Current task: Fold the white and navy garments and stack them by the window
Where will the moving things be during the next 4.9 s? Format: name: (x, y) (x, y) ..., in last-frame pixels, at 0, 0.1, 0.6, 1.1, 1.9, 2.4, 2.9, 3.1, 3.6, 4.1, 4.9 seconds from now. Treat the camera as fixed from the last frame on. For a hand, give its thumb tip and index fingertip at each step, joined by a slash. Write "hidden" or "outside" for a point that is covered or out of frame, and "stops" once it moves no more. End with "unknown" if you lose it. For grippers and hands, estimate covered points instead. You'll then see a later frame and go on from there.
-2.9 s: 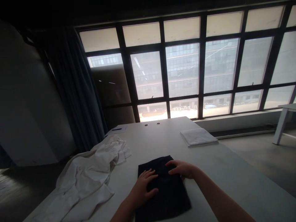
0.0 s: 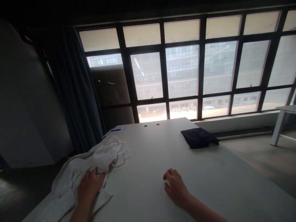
white long-sleeved shirt: (92, 170) (92, 170) (92, 171) (93, 171) (130, 183) (142, 182) (153, 182) (160, 184) (167, 188) (178, 189) (174, 198)
left hand: (103, 171)/(96, 169) (101, 174)/(98, 173) (96, 170)/(87, 173) (99, 164)/(99, 164) outside (157, 183)/(156, 169) (167, 207)/(166, 185) outside/(176, 211) (157, 216)/(153, 209) (146, 201)/(145, 175) (145, 196)/(141, 189)
right hand: (169, 185)/(165, 181) (169, 185)/(165, 181) (169, 185)/(165, 181) (169, 183)/(165, 180) (163, 182)/(161, 173) (181, 160)/(181, 162) (175, 176)/(178, 175) (177, 171)/(176, 165) (193, 161)/(191, 161) unknown

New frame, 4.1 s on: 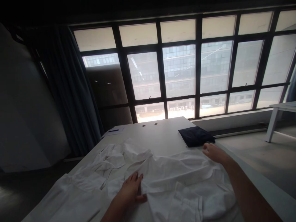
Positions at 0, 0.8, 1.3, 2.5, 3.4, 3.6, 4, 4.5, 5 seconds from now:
white long-sleeved shirt: (175, 187) (171, 196) (171, 192) (171, 199) (174, 197) (172, 194) (176, 191) (182, 188) (176, 195)
left hand: (144, 200)/(142, 175) (143, 195)/(139, 189) (138, 171)/(139, 172) (149, 178)/(147, 171) (159, 185)/(155, 194) (149, 172)/(151, 179) (144, 168)/(144, 177) (152, 179)/(151, 179) (145, 186)/(151, 182)

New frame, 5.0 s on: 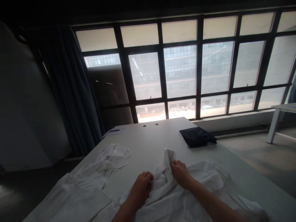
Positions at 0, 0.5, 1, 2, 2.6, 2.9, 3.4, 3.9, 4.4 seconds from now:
white long-sleeved shirt: (178, 196) (174, 199) (176, 198) (177, 189) (179, 189) (176, 189) (177, 193) (175, 190) (170, 171)
left hand: (147, 186)/(153, 183) (149, 190)/(152, 186) (123, 168)/(119, 168) (151, 199)/(145, 180) (133, 173)/(129, 169) (132, 174)/(129, 175) (131, 179)/(125, 182) (127, 167)/(123, 166) (132, 143)/(129, 144)
right hand: (174, 168)/(169, 165) (166, 178)/(165, 176) (156, 192)/(152, 186) (202, 178)/(200, 168) (219, 170)/(223, 174) (219, 167)/(222, 173) (224, 176)/(222, 174) (219, 162)/(217, 163) (202, 130)/(201, 128)

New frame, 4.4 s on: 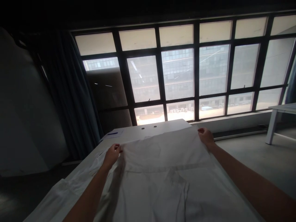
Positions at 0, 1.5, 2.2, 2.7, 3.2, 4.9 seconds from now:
white long-sleeved shirt: (166, 176) (163, 176) (161, 172) (166, 178) (169, 182) (175, 197)
left hand: (127, 148)/(126, 148) (138, 184)/(140, 176) (146, 198)/(145, 178) (144, 212)/(144, 187) (140, 213)/(144, 200) (149, 186)/(151, 185)
right hand: (198, 133)/(197, 131) (170, 165)/(169, 167) (163, 184)/(162, 171) (187, 191)/(184, 176) (196, 200)/(195, 198) (158, 170)/(156, 169)

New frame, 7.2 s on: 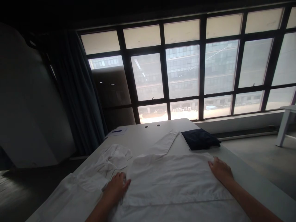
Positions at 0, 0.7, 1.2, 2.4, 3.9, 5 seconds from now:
white long-sleeved shirt: (172, 188) (169, 184) (169, 184) (167, 177) (169, 171) (168, 171)
left hand: (129, 180)/(126, 176) (127, 164)/(124, 167) unknown
right hand: (211, 161)/(213, 160) (201, 145)/(202, 140) (190, 175)/(191, 165) (191, 178)/(190, 167) (176, 196)/(168, 194) (165, 175)/(161, 176)

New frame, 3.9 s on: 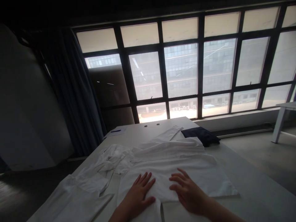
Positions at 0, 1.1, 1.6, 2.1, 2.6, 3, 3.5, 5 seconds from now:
white long-sleeved shirt: (170, 170) (170, 169) (171, 168) (171, 170) (169, 168) (169, 165) (171, 174) (172, 185)
left hand: (154, 201)/(156, 179) (150, 218)/(152, 190) (137, 183)/(142, 181) (135, 181)/(137, 181) (135, 176)/(136, 177) (133, 176)/(134, 175) (127, 178)/(127, 179) outside/(145, 202)
right hand: (179, 194)/(170, 192) (166, 173)/(163, 174) (163, 185)/(155, 181) unknown

